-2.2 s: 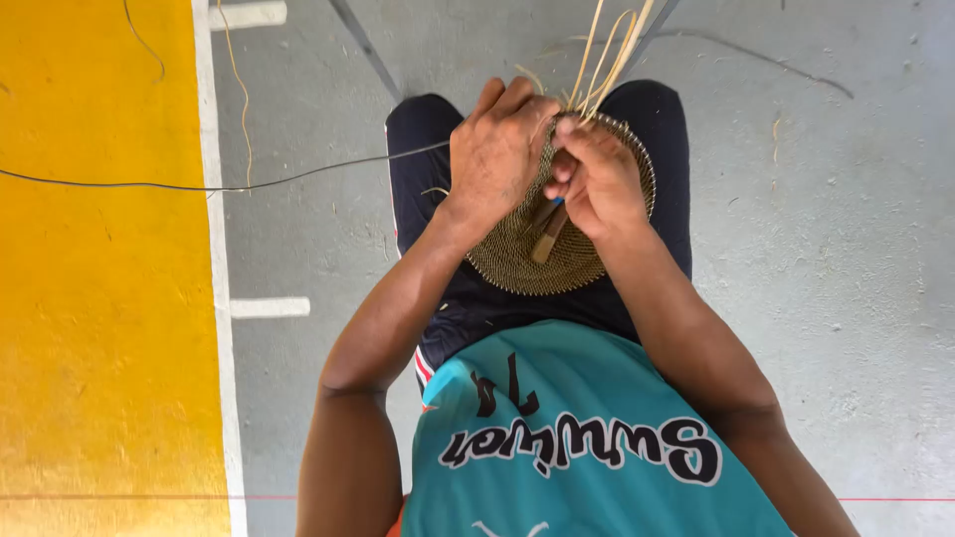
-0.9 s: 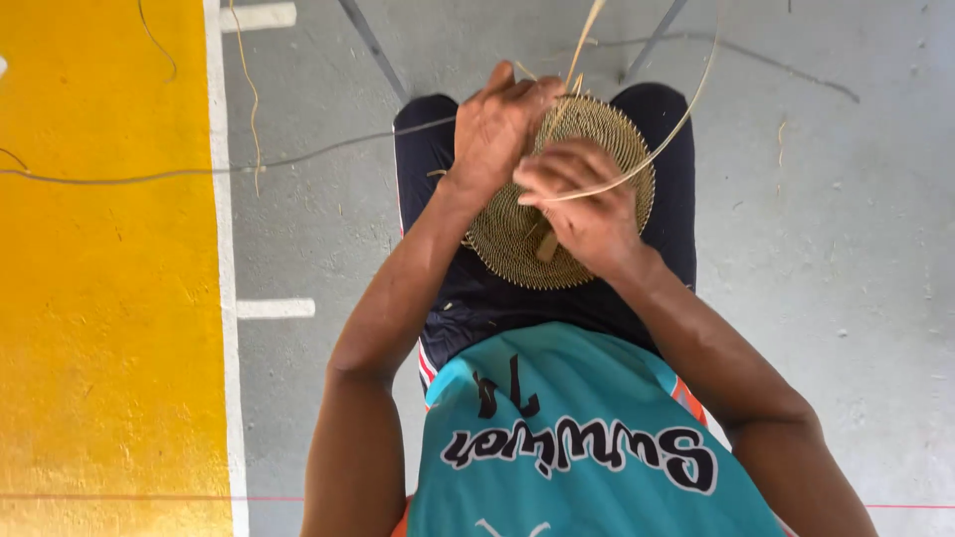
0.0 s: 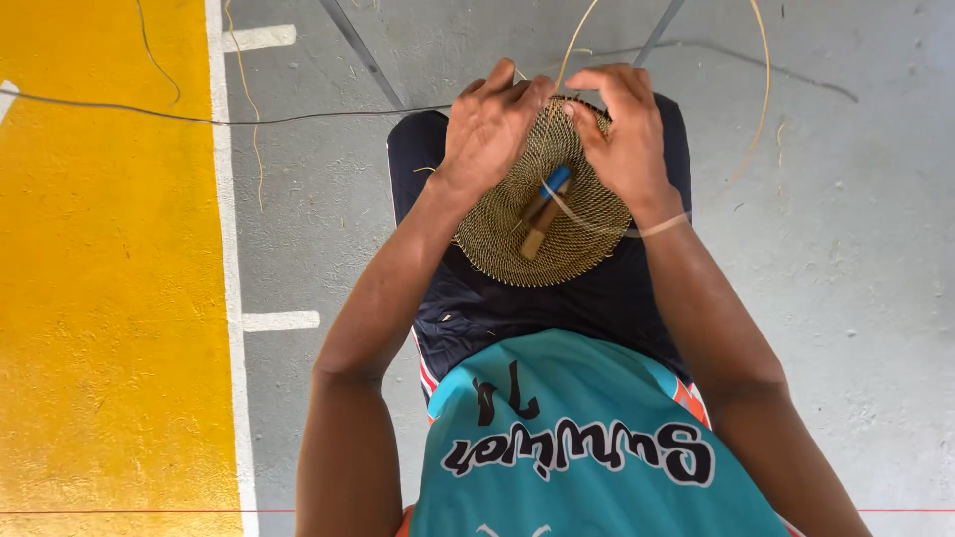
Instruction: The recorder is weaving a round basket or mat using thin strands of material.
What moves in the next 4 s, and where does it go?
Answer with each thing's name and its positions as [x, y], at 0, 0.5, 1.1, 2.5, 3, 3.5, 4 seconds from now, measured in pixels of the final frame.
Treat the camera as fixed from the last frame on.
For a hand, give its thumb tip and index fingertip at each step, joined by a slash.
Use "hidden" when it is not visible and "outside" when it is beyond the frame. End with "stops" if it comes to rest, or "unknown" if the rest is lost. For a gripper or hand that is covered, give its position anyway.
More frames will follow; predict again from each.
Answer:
pale weaving strand: [671, 221] [716, 224] [649, 89] outside [592, 68] [502, 116] [647, 130]
long dark strand: [246, 122] [247, 211] [248, 149] [218, 143] [239, 165] [244, 162] [243, 185]
left hand: [530, 100]/[540, 84] [539, 114]/[501, 102] [530, 106]/[535, 95] [523, 98]/[519, 93] [525, 92]/[518, 94] [525, 101]/[539, 81] [536, 107]/[534, 91]
right hand: [569, 113]/[575, 84] [573, 106]/[581, 102] [560, 113]/[568, 109] [549, 102]/[545, 102] [520, 215]/[521, 211] [556, 50]/[542, 26] [573, 59]/[580, 55]

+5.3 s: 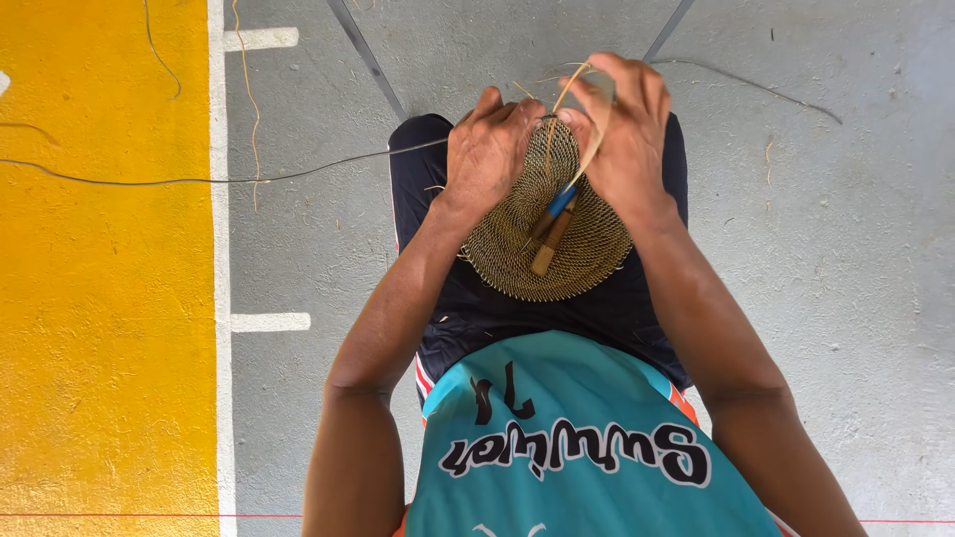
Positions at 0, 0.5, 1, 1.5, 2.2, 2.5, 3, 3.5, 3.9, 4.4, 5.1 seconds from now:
round woven basket: [546, 210] [546, 202] [547, 208] [544, 204] [543, 210] [543, 209] [548, 191] [544, 209] [546, 208] [547, 210] [550, 191]
pale weaving strand: [600, 119] [548, 157] [563, 135] [577, 196] [557, 19] [586, 49] [509, 208] [544, 126] [583, 139] [574, 131] [516, 164]
long dark strand: [246, 180] [246, 181] [251, 184] [240, 183] [224, 190] [260, 181] [258, 175] [238, 147] [261, 175] [262, 172] [252, 167]
left hand: [539, 122]/[536, 112] [526, 110]/[519, 111] [529, 116]/[519, 117] [523, 117]/[513, 111] [522, 122]/[540, 99] [520, 119]/[536, 79] [515, 96]/[510, 97] [535, 118]/[534, 97] [535, 119]/[534, 103] [537, 121]/[536, 107] [530, 104]/[522, 104]
right hand: [565, 112]/[568, 88] [510, 230]/[502, 225] [511, 209]/[505, 212] [495, 315]/[487, 281] [545, 71]/[545, 60] [538, 127]/[540, 119] [466, 376]/[466, 399] [551, 80]/[550, 69] [565, 81]/[563, 78] [555, 101]/[555, 106] [492, 251]/[490, 251]

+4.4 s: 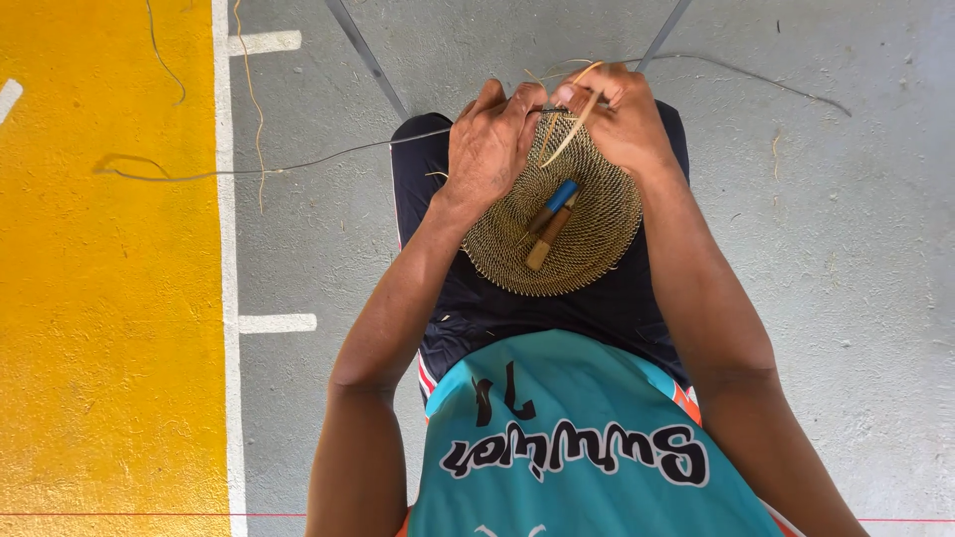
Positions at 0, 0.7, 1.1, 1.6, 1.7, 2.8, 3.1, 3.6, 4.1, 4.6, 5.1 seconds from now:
pale weaving strand: [577, 125] [518, 158] [552, 74] [499, 161] [622, 121] [695, 229] [659, 44] [655, 52] [648, 51] [595, 40] [618, 50]
long dark strand: [269, 170] [259, 165] [267, 166] [256, 172] [245, 149] [255, 168] [402, 224] [259, 161] [261, 221] [249, 164] [251, 158]
left hand: [539, 116]/[538, 101] [532, 99]/[525, 99] [538, 111]/[534, 101] [527, 100]/[515, 100] [525, 108]/[517, 105] [541, 119]/[504, 104] [531, 117]/[508, 94] [524, 122]/[522, 105] [532, 113]/[533, 100] [539, 109]/[555, 91] [539, 107]/[539, 88]
right hand: [557, 95]/[558, 100] [495, 245]/[493, 244] [519, 168]/[526, 149] [490, 283]/[487, 258] [564, 163]/[565, 143] [577, 118]/[584, 110] [574, 116]/[581, 110] [575, 117]/[586, 114] [568, 122]/[582, 110] [571, 80]/[577, 78] [552, 113]/[557, 103]

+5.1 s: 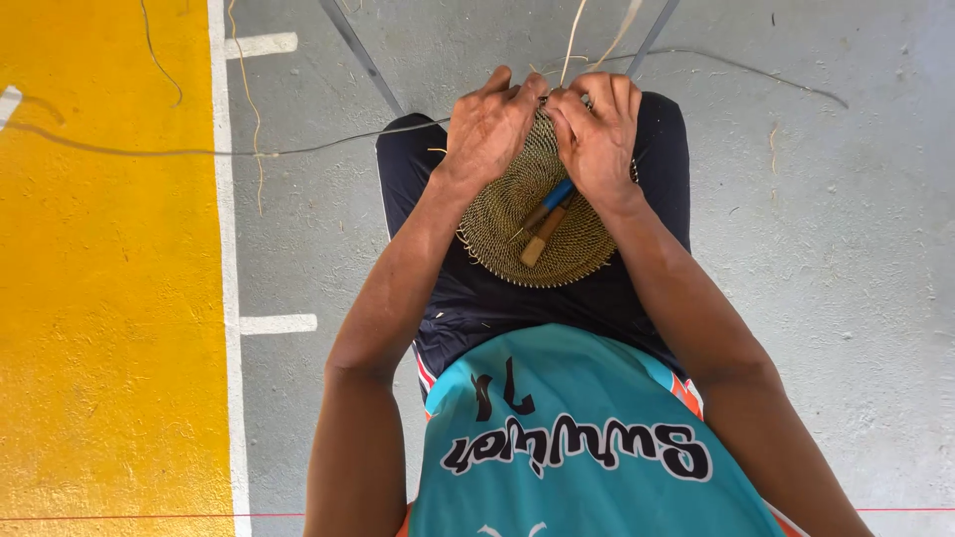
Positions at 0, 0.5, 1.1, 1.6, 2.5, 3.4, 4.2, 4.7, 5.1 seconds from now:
round woven basket: [545, 194] [543, 175] [544, 192] [544, 193] [542, 184] [544, 188] [544, 178] [539, 193] [534, 188]
pale weaving strand: [612, 42] [532, 145] [582, 121] [582, 124] [557, 143] [545, 97] [506, 180] [616, 63] [563, 46]
long dark strand: [246, 154] [241, 143] [270, 188] [237, 181] [252, 167] [251, 170] [255, 165] [263, 178] [253, 176]
left hand: [533, 101]/[534, 82] [517, 91]/[528, 71] [525, 101]/[530, 84] [523, 103]/[526, 90] [522, 89]/[513, 74] [527, 100]/[516, 94] [522, 93]/[514, 87] [519, 98]/[521, 89] [508, 100]/[532, 80]
right hand: [547, 106]/[552, 96] [491, 288]/[479, 293] [558, 63]/[564, 55] [547, 88]/[552, 83] [504, 206]/[508, 199] [511, 157]/[517, 151] [493, 272]/[488, 268] [545, 77]/[544, 82] [553, 100]/[552, 87]

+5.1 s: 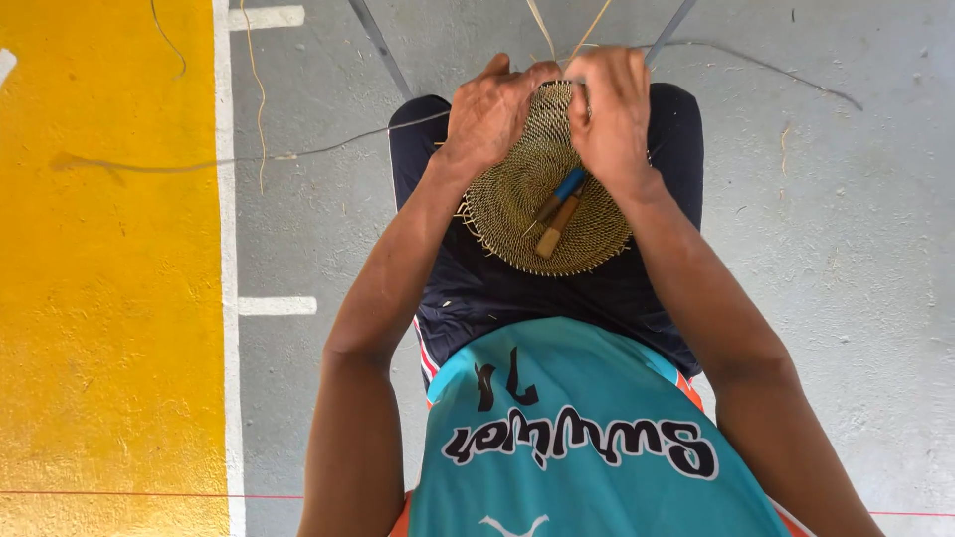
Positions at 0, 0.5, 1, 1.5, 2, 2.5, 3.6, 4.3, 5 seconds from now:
round woven basket: [548, 180] [558, 169] [553, 191] [556, 183] [558, 185] [555, 179] [556, 174] [537, 155] [549, 178]
pale weaving strand: [586, 33] [571, 49] [477, 119] [594, 104] [590, 112] [571, 56] [514, 123] [628, 107] [712, 201]
long dark strand: [261, 158] [246, 153] [239, 180] [277, 182] [271, 176] [248, 167] [252, 187] [266, 70] [298, 32]
left hand: [525, 88]/[552, 68] [525, 86]/[548, 60] [524, 112]/[557, 80] [540, 95]/[552, 59] [538, 94]/[551, 67] [531, 83]/[534, 73] [522, 84]/[517, 71] [531, 52]/[539, 47] [562, 74]/[573, 64]
right hand: [572, 89]/[572, 76] [478, 251]/[471, 240] [542, 44]/[545, 36] [573, 52]/[577, 45] [562, 68]/[569, 61] [573, 103]/[564, 88] [502, 223]/[488, 210] [627, 154]/[630, 135] [612, 136]/[636, 103]

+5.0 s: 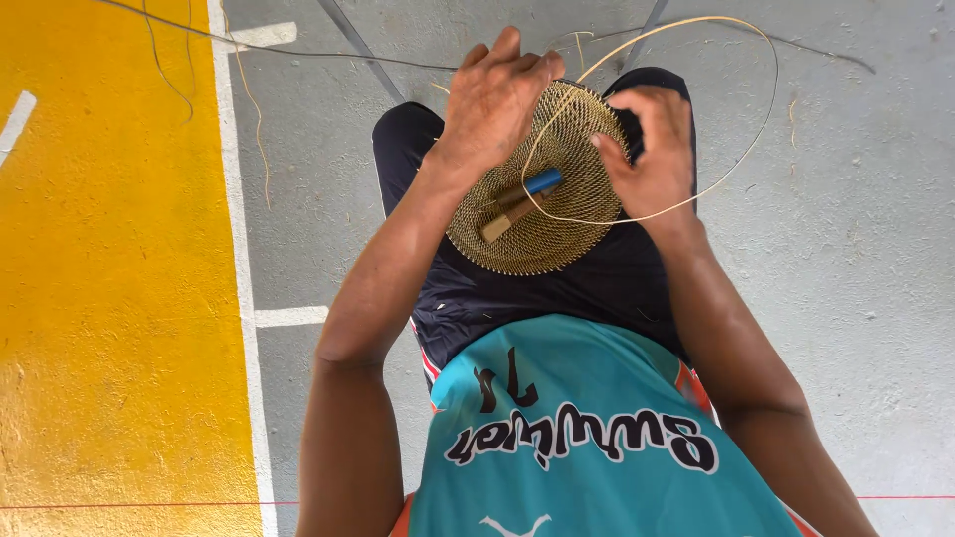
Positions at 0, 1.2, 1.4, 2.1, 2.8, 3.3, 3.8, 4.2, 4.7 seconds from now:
round woven basket: [536, 179] [551, 195] [553, 197] [548, 193] [548, 183] [554, 183] [542, 187] [548, 161] [542, 177]
pale weaving strand: [701, 194] [619, 77] [635, 82] [647, 26] [637, 16] [622, 3] [595, 28] [526, 145] [620, 99]
long dark strand: [276, 51] [236, 211] [234, 235] [238, 181] [247, 127] [233, 141] [237, 154] [244, 125] [234, 142]
left hand: [542, 74]/[552, 64] [527, 146]/[498, 137] [529, 146]/[490, 140] [535, 105]/[533, 98] [539, 87]/[549, 72] [542, 87]/[553, 65] [543, 85]/[557, 64] [530, 71]/[548, 50] [520, 81]/[546, 48]
right hand: [597, 134]/[617, 99] [591, 132]/[592, 121] [590, 133]/[594, 123] [580, 103]/[591, 96] [579, 81]/[592, 82] [584, 44]/[586, 44] [555, 110]/[564, 89] [494, 312]/[493, 316] [581, 29]/[578, 18]

